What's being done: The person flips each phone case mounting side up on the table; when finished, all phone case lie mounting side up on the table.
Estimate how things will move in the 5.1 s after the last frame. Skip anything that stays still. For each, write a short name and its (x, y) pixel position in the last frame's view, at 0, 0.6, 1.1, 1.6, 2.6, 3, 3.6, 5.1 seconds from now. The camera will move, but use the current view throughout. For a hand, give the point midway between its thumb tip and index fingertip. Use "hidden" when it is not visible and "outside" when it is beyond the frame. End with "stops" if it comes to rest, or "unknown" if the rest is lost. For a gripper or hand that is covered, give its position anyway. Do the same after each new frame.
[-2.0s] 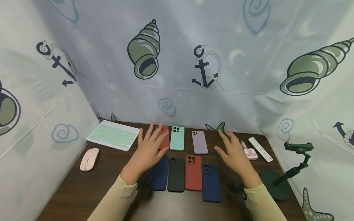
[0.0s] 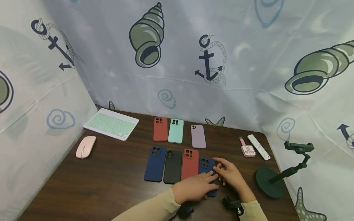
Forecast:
navy blue phone case: (208, 177) (209, 178) (216, 175) (215, 172) (213, 174) (212, 170) (215, 170) (215, 168)
left hand: (209, 193) (209, 194) (217, 189) (218, 183) (211, 173) (206, 167) (205, 171) (186, 160)
right hand: (208, 163) (212, 161) (218, 159) (215, 160) (211, 161) (213, 161) (216, 161) (190, 173)

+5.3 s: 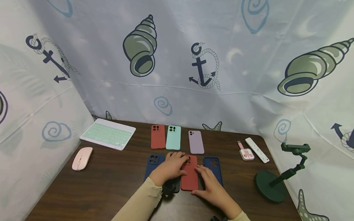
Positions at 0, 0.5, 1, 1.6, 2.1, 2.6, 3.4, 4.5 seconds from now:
left hand: (184, 166) (185, 166) (184, 164) (191, 158) (187, 157) (184, 157) (182, 162) (166, 155)
right hand: (189, 179) (190, 176) (191, 174) (188, 180) (187, 184) (190, 183) (193, 185) (171, 174)

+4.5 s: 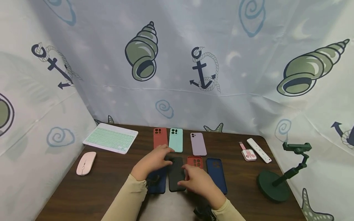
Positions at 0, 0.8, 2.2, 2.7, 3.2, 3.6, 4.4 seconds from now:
left hand: (169, 157) (171, 167) (173, 162) (174, 158) (174, 157) (171, 157) (168, 158)
right hand: (175, 176) (176, 177) (177, 169) (175, 167) (172, 171) (168, 185) (175, 184)

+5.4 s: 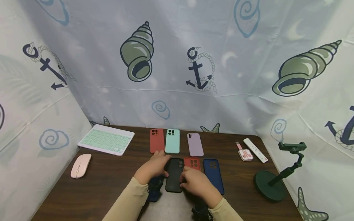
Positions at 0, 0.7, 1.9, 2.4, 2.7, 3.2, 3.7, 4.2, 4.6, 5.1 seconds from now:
navy blue phone case: (154, 185) (154, 185) (152, 181) (152, 180) (151, 181) (151, 180) (156, 176) (158, 175) (157, 176) (155, 178)
left hand: (165, 167) (164, 162) (147, 167) (148, 166) (147, 166) (146, 165) (151, 161) (155, 160) (155, 160) (150, 160)
right hand: (176, 185) (159, 182) (155, 189) (154, 189) (154, 187) (153, 185) (155, 181) (154, 179) (152, 191) (151, 198)

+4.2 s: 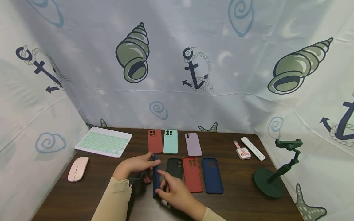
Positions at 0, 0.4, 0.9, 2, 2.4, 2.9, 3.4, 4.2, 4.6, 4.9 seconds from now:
left hand: (153, 161) (153, 161) (148, 161) (146, 158) (143, 144) (146, 141) stops
right hand: (152, 180) (151, 192) (150, 200) (154, 191) (156, 160) (156, 142) (156, 142) (155, 141) (152, 141) (150, 143)

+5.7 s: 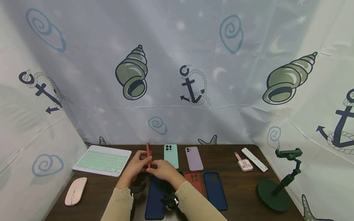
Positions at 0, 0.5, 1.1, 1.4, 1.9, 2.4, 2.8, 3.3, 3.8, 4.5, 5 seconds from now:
left hand: (145, 154) (142, 154) (140, 157) (139, 161) (142, 160) (159, 156) (164, 158) (164, 161) (164, 159) (165, 159) (165, 154)
right hand: (143, 168) (148, 173) (149, 172) (149, 173) (150, 169) (171, 158) (173, 162) (171, 165) (171, 163) (171, 160) (169, 159)

